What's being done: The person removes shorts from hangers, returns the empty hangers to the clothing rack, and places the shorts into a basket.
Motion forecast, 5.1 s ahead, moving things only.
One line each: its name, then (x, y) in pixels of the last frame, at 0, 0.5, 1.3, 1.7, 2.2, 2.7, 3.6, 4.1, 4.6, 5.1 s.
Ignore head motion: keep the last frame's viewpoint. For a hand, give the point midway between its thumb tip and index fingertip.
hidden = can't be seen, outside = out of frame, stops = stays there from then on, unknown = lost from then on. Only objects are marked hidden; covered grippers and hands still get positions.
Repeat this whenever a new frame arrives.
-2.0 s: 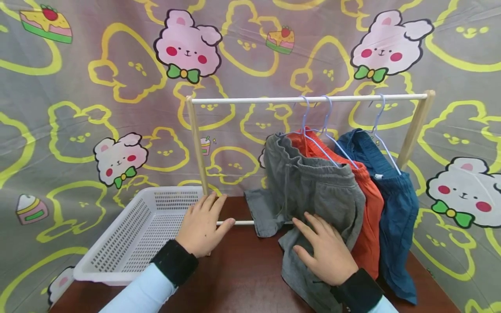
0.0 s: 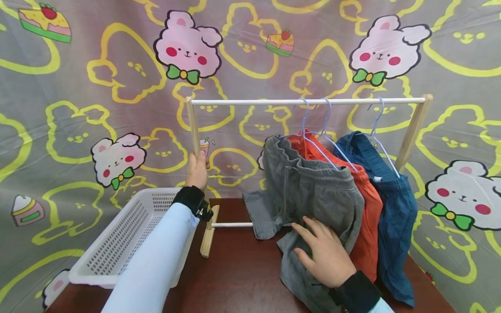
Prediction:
right hand: (293, 238) (293, 235) (295, 228) (300, 214) (312, 198) (321, 188) (335, 169) (338, 168) (340, 165) (344, 160)

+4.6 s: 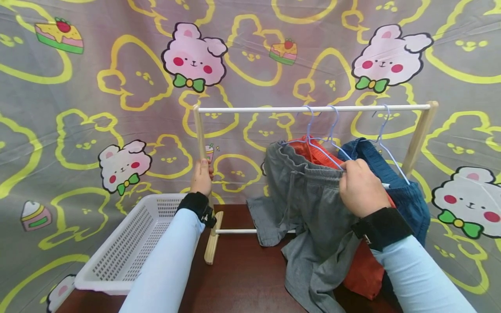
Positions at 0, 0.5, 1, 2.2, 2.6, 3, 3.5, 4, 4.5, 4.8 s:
gray drawstring shorts: (313, 207) (311, 202) (307, 201) (303, 230) (303, 238) (304, 239) (304, 239) (304, 240) (303, 243) (302, 245)
light purple wire hanger: (313, 151) (311, 145) (308, 143) (295, 179) (289, 188) (289, 189) (289, 189) (289, 190) (284, 193) (281, 195)
left hand: (207, 161) (206, 160) (207, 160) (207, 160) (206, 159) (201, 157) (206, 166) (236, 189) (240, 204) (246, 205)
right hand: (344, 171) (348, 166) (350, 166) (348, 193) (342, 200) (341, 201) unknown

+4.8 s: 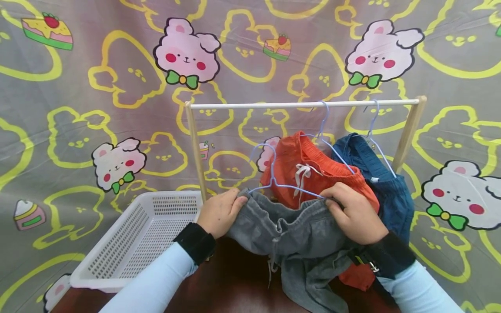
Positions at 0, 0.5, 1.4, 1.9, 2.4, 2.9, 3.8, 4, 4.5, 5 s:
gray drawstring shorts: (296, 241) (296, 241) (290, 237) (289, 242) (279, 250) (279, 252) (277, 252) (275, 250) (271, 255) (269, 256)
light purple wire hanger: (275, 192) (271, 194) (261, 184) (263, 186) (265, 193) (264, 194) (269, 192) (272, 191) (278, 189) (286, 186)
left hand: (241, 202) (244, 200) (231, 192) (232, 193) (235, 196) (234, 197) (230, 197) (227, 197) (220, 198) (220, 200)
right hand: (324, 200) (319, 201) (340, 201) (335, 191) (329, 191) (324, 196) (335, 200) (338, 200) (347, 197) (358, 194)

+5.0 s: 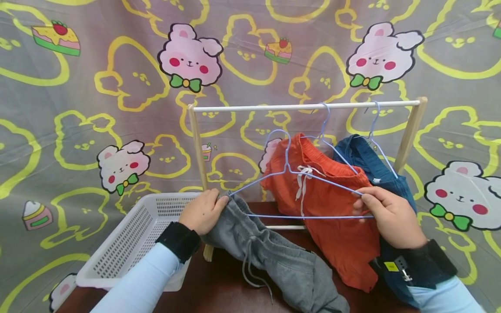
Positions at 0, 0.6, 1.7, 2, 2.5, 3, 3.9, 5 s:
light purple wire hanger: (288, 187) (300, 183) (294, 151) (287, 147) (281, 156) (280, 158) stops
left hand: (223, 201) (222, 204) (229, 211) (229, 212) (226, 211) (221, 210) (155, 231) (119, 251)
right hand: (358, 195) (373, 189) (350, 165) (342, 161) (330, 169) (325, 181) (325, 188) (318, 210)

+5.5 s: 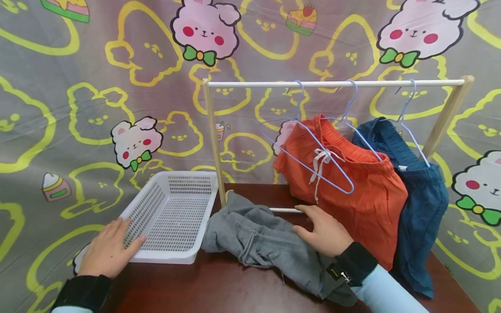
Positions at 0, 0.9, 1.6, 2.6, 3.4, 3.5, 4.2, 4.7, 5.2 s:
gray drawstring shorts: (272, 245) (260, 242) (255, 240) (243, 223) (195, 184) (187, 177) (149, 185) (163, 213) (164, 227)
right hand: (293, 218) (267, 239) (268, 244) (250, 203) (210, 160) (202, 153) (165, 160) (175, 191) (179, 214)

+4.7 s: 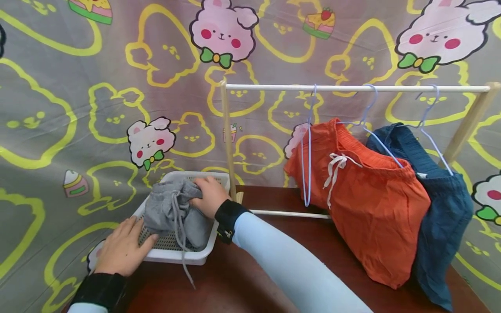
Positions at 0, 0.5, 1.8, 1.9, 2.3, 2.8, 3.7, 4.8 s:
gray drawstring shorts: (177, 212) (176, 228) (186, 230) stops
left hand: (147, 229) (148, 227) (148, 227) (148, 227) (148, 226) (148, 225) (180, 190) (232, 138)
right hand: (189, 191) (192, 214) (234, 215) (240, 215) (262, 218) (312, 229) (341, 239) (338, 240)

